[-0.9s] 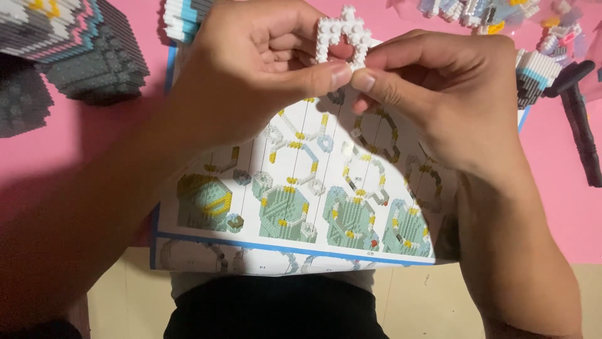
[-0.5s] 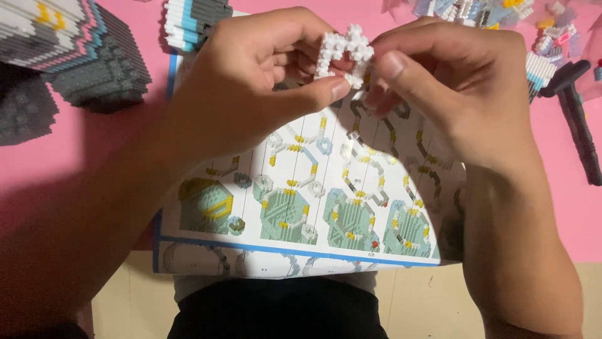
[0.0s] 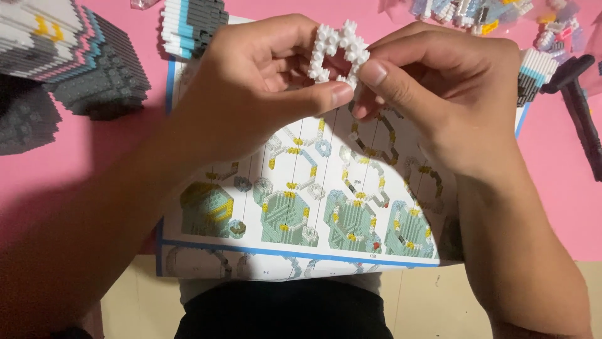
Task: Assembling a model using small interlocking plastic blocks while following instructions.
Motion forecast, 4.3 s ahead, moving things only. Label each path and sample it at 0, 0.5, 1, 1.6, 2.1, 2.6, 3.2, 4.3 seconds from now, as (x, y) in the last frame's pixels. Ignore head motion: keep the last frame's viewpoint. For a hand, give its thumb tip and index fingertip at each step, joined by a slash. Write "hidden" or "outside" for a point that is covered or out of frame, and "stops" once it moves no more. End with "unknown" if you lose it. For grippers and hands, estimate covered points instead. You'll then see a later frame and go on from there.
white ring-shaped block assembly: (339, 57) (324, 44) (315, 28) hidden hidden (309, 8) hidden (330, 18)
small white block: (355, 137) (355, 137) (349, 122) hidden hidden hidden hidden (367, 56)
left hand: (346, 91)/(338, 77) (338, 77)/(335, 59) (332, 60)/(323, 40) (337, 61)/(342, 84) (333, 47)/(338, 79) (332, 47)/(336, 44) (340, 45)/(325, 80) (330, 33)/(341, 29)
right hand: (362, 68)/(363, 76) (372, 58)/(374, 71) (354, 132)/(350, 122) (361, 69)/(366, 73) (363, 57)/(364, 60) (346, 41)/(351, 55) (361, 44)/(368, 55) (366, 68)/(387, 50)

